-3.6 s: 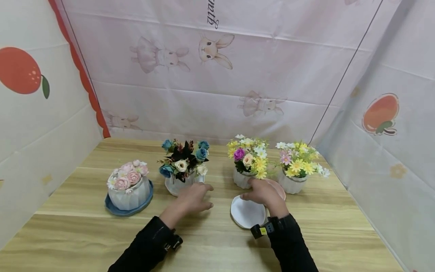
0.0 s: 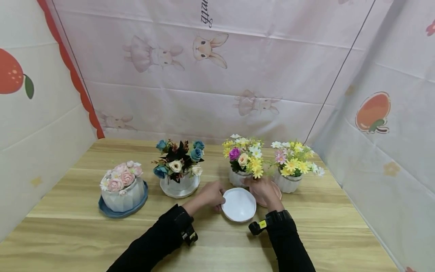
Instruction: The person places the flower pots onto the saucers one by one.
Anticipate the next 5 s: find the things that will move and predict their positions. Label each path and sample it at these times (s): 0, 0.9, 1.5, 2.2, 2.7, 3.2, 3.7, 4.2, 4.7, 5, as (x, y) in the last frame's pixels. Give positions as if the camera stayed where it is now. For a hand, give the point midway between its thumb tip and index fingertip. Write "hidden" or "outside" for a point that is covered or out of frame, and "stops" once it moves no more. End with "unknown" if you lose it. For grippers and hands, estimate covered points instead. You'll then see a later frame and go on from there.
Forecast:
white saucer: (239, 205) (221, 197) stops
white pot with purple rose and yellow flowers: (241, 165) (241, 165) (241, 165) (241, 165) (241, 166) (242, 165) (242, 165) (243, 160) (237, 167) (227, 170)
left hand: (220, 200) (202, 196) (201, 193) stops
right hand: (242, 178) (242, 177) (243, 177) (241, 177) (238, 171) (237, 171) (237, 170) (238, 165) (231, 174) (224, 178)

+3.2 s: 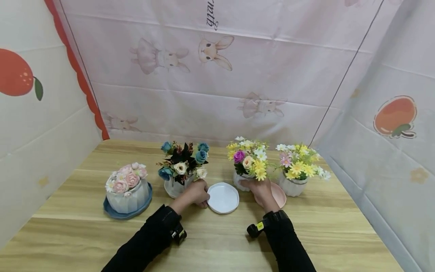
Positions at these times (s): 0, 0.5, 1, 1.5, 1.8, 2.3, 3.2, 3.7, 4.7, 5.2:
white saucer: (223, 198) (223, 198) (222, 198) (222, 198) (222, 200) (222, 206) (223, 208) (223, 207) (227, 199) (231, 195)
white pot with purple rose and yellow flowers: (246, 168) (247, 168) (247, 162) (241, 169) (232, 173) (223, 181) (222, 186) (223, 185) (228, 176) (232, 172)
left hand: (204, 196) (204, 196) (204, 196) (204, 196) (205, 195) (205, 194) (204, 197) (204, 198) (209, 189) (215, 183)
right hand: (241, 174) (241, 172) (243, 167) (236, 176) (228, 180) (221, 186) (222, 190) (221, 191) (228, 184) (231, 180)

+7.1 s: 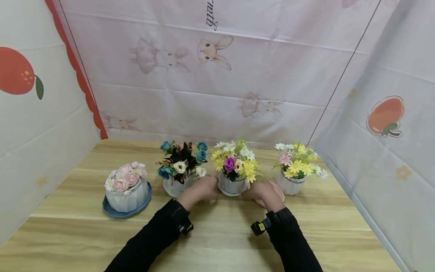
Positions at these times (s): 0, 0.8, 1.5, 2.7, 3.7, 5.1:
left hand: (214, 191) (216, 203) (228, 208) (245, 201) (250, 197) (252, 197)
right hand: (242, 195) (245, 193) (260, 192) (285, 187) (294, 177) (295, 172)

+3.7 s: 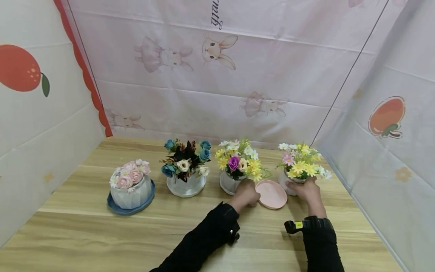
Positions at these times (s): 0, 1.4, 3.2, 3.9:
white pot with yellow and pink daisies: (298, 171) (301, 167) (276, 181) hidden
pink saucer: (271, 194) (271, 195) (273, 204) hidden
right hand: (297, 178) (298, 172) (274, 183) unknown

